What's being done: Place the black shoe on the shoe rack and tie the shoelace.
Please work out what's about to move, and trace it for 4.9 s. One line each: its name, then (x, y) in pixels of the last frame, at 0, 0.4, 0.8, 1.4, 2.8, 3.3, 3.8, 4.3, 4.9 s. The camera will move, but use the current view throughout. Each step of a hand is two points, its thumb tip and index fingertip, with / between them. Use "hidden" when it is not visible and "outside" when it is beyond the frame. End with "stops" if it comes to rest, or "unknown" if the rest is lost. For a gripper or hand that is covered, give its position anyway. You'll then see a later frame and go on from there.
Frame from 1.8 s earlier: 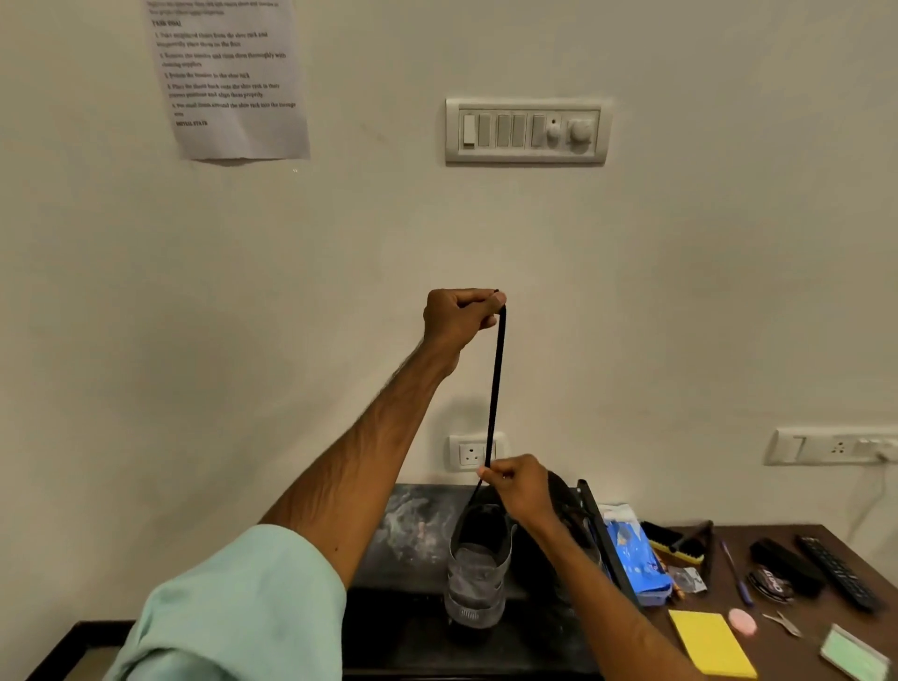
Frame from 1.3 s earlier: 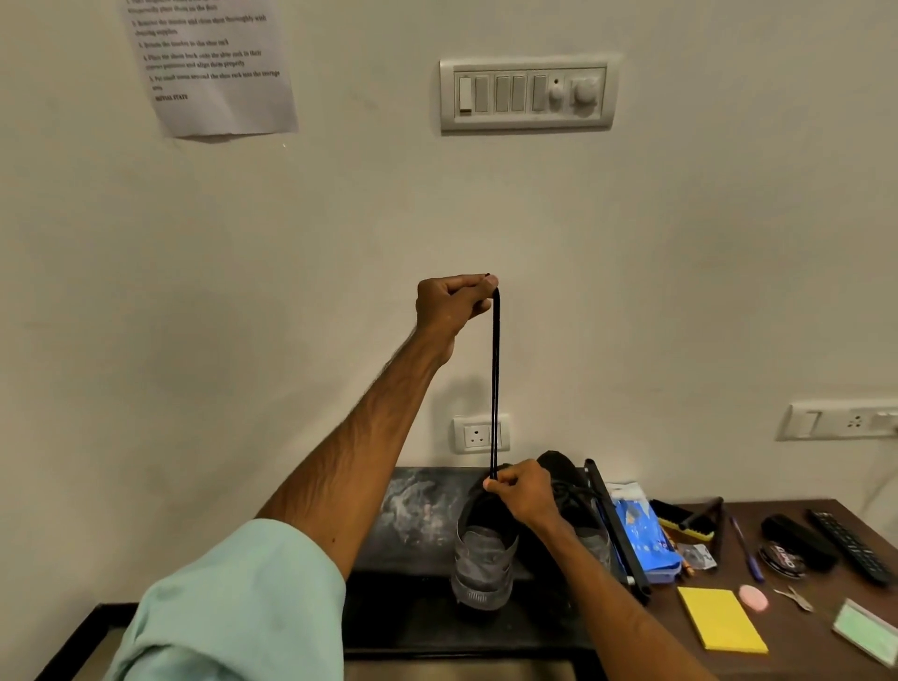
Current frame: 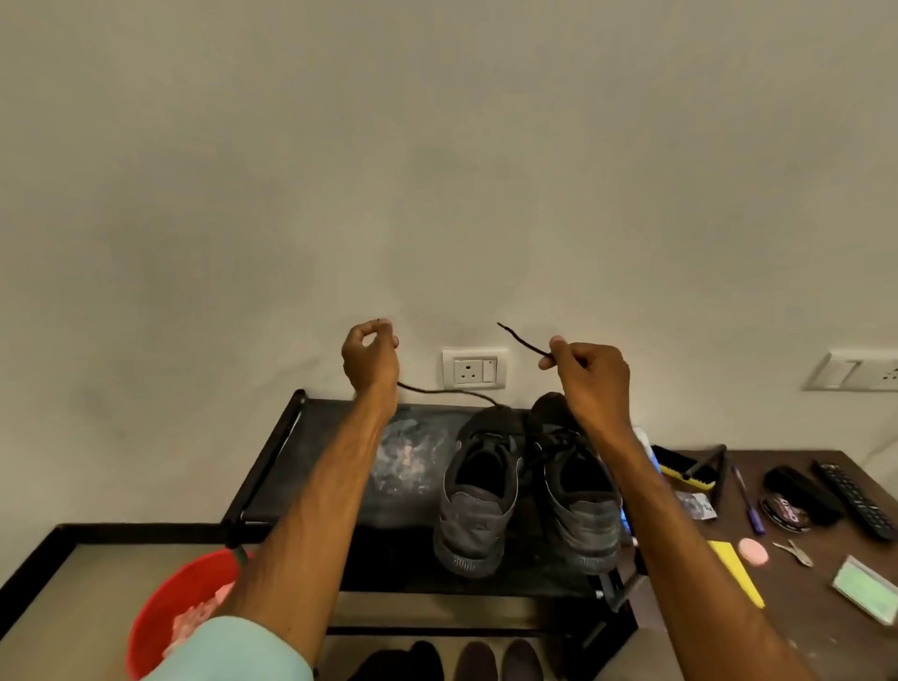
black shoelace: (494, 402) (482, 433) (496, 434) (493, 427) (492, 435) (491, 430) (493, 433) stops
left hand: (383, 326)/(388, 327) (450, 416)/(444, 392) (488, 422)/(498, 424) (473, 410)/(481, 412) (486, 427)/(492, 429) (491, 436)/(490, 428) (496, 433)/(496, 426) (492, 436)/(491, 430) (484, 434)/(488, 443)
right hand: (563, 336)/(542, 365) (525, 401)/(522, 394) (504, 444)/(496, 436) (519, 416)/(506, 410) (496, 433)/(491, 433) (504, 423)/(498, 440) (496, 428)/(504, 432) (535, 377)/(534, 352) (515, 413)/(511, 418)

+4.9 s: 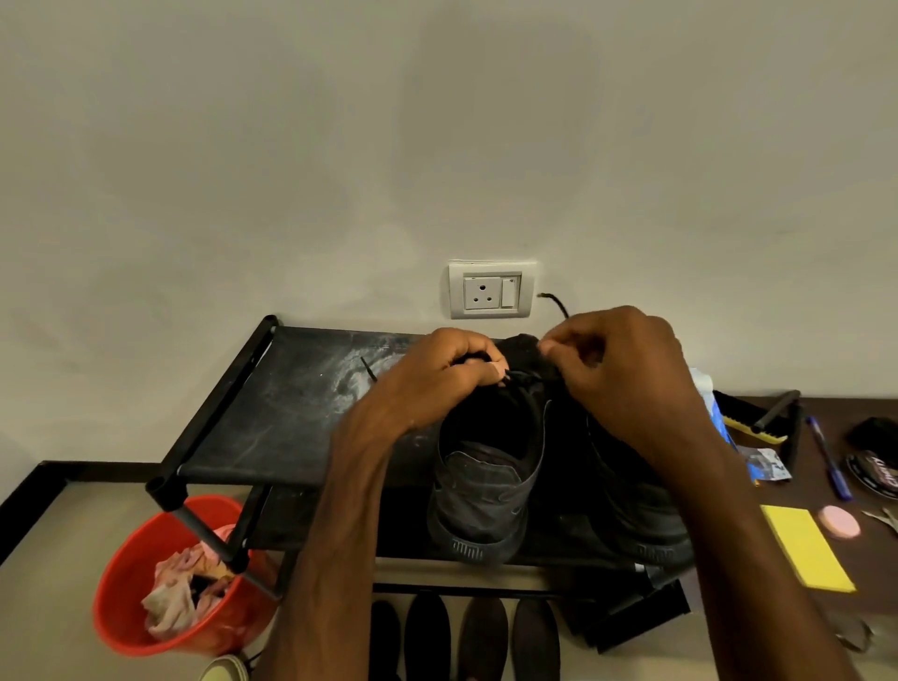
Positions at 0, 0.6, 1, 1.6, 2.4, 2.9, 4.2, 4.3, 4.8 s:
black shoelace: (522, 372) (502, 372) (501, 371) (547, 328) (500, 366) (509, 372) (511, 376) (515, 378) (528, 376)
left hand: (503, 370)/(509, 383) (502, 355)/(503, 378) (504, 352)/(503, 383) (498, 343)/(500, 376) (506, 352)/(507, 377) (497, 364)/(494, 360) (490, 357)/(468, 391) (500, 353)/(497, 378) (525, 376)/(527, 375)
right hand: (549, 341)/(543, 348) (508, 367)/(522, 402) (485, 387)/(502, 380) (711, 233)/(693, 262) (496, 370)/(499, 357) (522, 369)/(520, 367) (533, 386)/(529, 391) (537, 384)/(533, 394) (547, 368)/(525, 364)

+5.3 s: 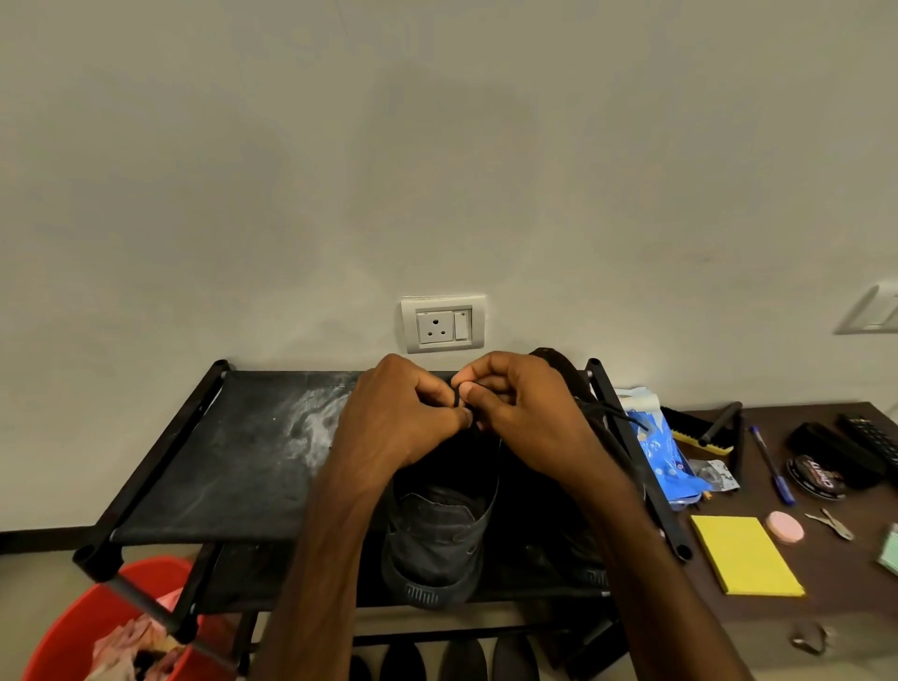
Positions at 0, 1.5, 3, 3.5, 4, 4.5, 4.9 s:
left hand: (471, 412)/(467, 414) (459, 409)/(453, 415) (447, 389)/(458, 406) (455, 413)/(456, 402) (487, 408)/(472, 404) (473, 409)/(458, 410) (468, 415)/(449, 415)
right hand: (470, 388)/(460, 385) (470, 392)/(466, 377) (470, 406)/(457, 397) (472, 405)/(459, 392) (482, 401)/(465, 392) (479, 410)/(472, 400) (481, 411)/(473, 405)

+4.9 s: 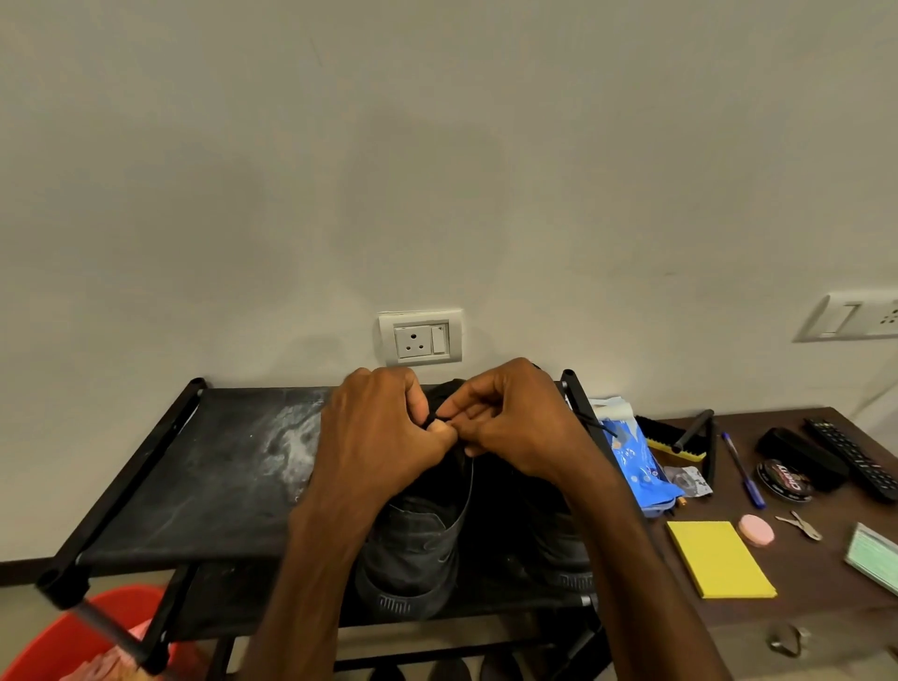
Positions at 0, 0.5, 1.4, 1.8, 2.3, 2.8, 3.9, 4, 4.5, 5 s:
left hand: (442, 425)/(423, 425) (443, 421)/(430, 413) (435, 422)/(437, 419) (406, 422)/(410, 427) (411, 424)/(413, 430) (434, 433)/(433, 410) (423, 425)/(427, 408) (421, 421)/(425, 403) (402, 417)/(409, 404) (403, 421)/(403, 411)
right hand: (455, 421)/(446, 415) (442, 429)/(448, 416) (448, 422)/(445, 410) (465, 418)/(449, 413) (480, 430)/(469, 429) (456, 436)/(456, 421) (450, 426)/(452, 428) (452, 424)/(452, 426) (471, 429)/(472, 436) (455, 432)/(452, 429)

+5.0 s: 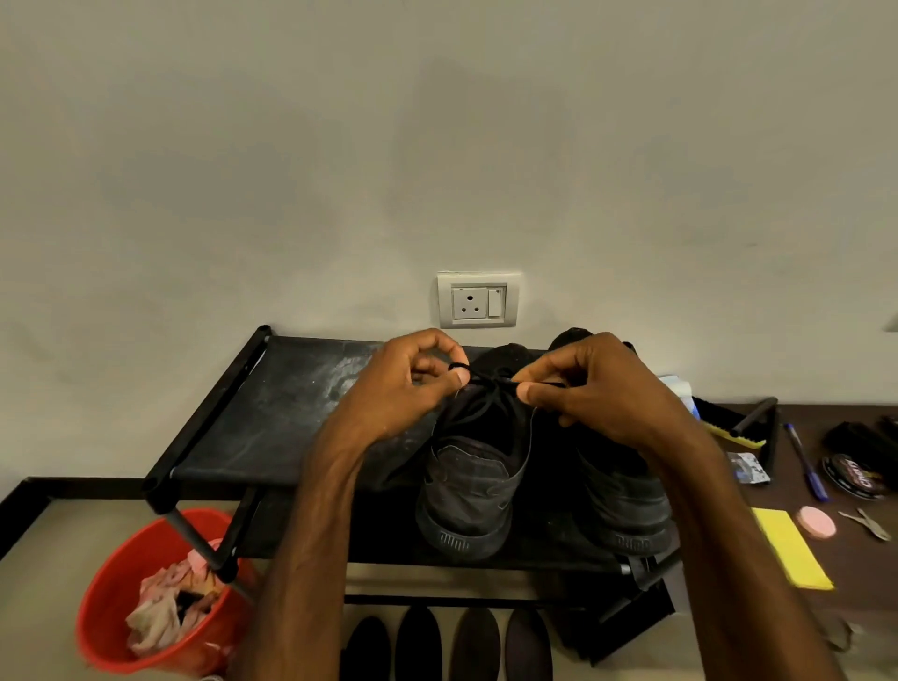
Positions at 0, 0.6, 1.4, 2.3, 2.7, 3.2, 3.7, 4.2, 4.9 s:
left hand: (465, 376)/(465, 366) (471, 375)/(481, 360) (478, 375)/(491, 374) (477, 376)/(483, 372) (479, 372)/(475, 375) (470, 367)/(459, 361) (445, 358)/(435, 355) (454, 367)/(448, 358) (499, 385)/(511, 372)
right hand: (517, 389)/(515, 386) (516, 395)/(525, 402) (515, 395)/(523, 402) (522, 402)/(534, 415) (504, 380)/(501, 380) stops

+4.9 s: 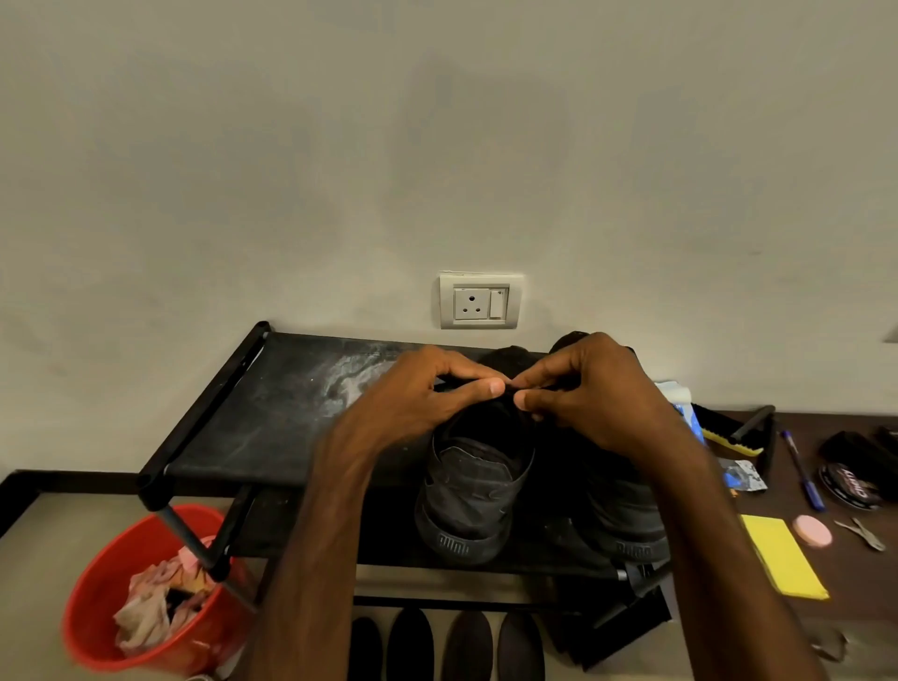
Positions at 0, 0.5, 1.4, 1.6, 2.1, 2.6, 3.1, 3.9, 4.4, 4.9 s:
black sneaker: (476, 458) (476, 458) (476, 458) (476, 458) (476, 458) (476, 458) (498, 454) hidden outside outside
black sneaker: (609, 459) (609, 459) (609, 459) (609, 459) (609, 459) (609, 459) (609, 445) hidden outside outside
black shoelace: (509, 386) (498, 385) (494, 387) (495, 384) (504, 386) (514, 390) (495, 400) hidden outside outside
left hand: (501, 387)/(513, 374) (478, 371)/(477, 362) (456, 388)/(468, 377) (440, 342)/(456, 338) (473, 378)/(489, 372) (465, 364)/(464, 322) (535, 536)/(489, 470) unknown
right hand: (517, 395)/(509, 384) (518, 389)/(516, 383) (524, 402)/(514, 400) (541, 380)/(526, 376) (538, 408)/(519, 404) (553, 388)/(546, 386) (593, 521)/(631, 473) unknown

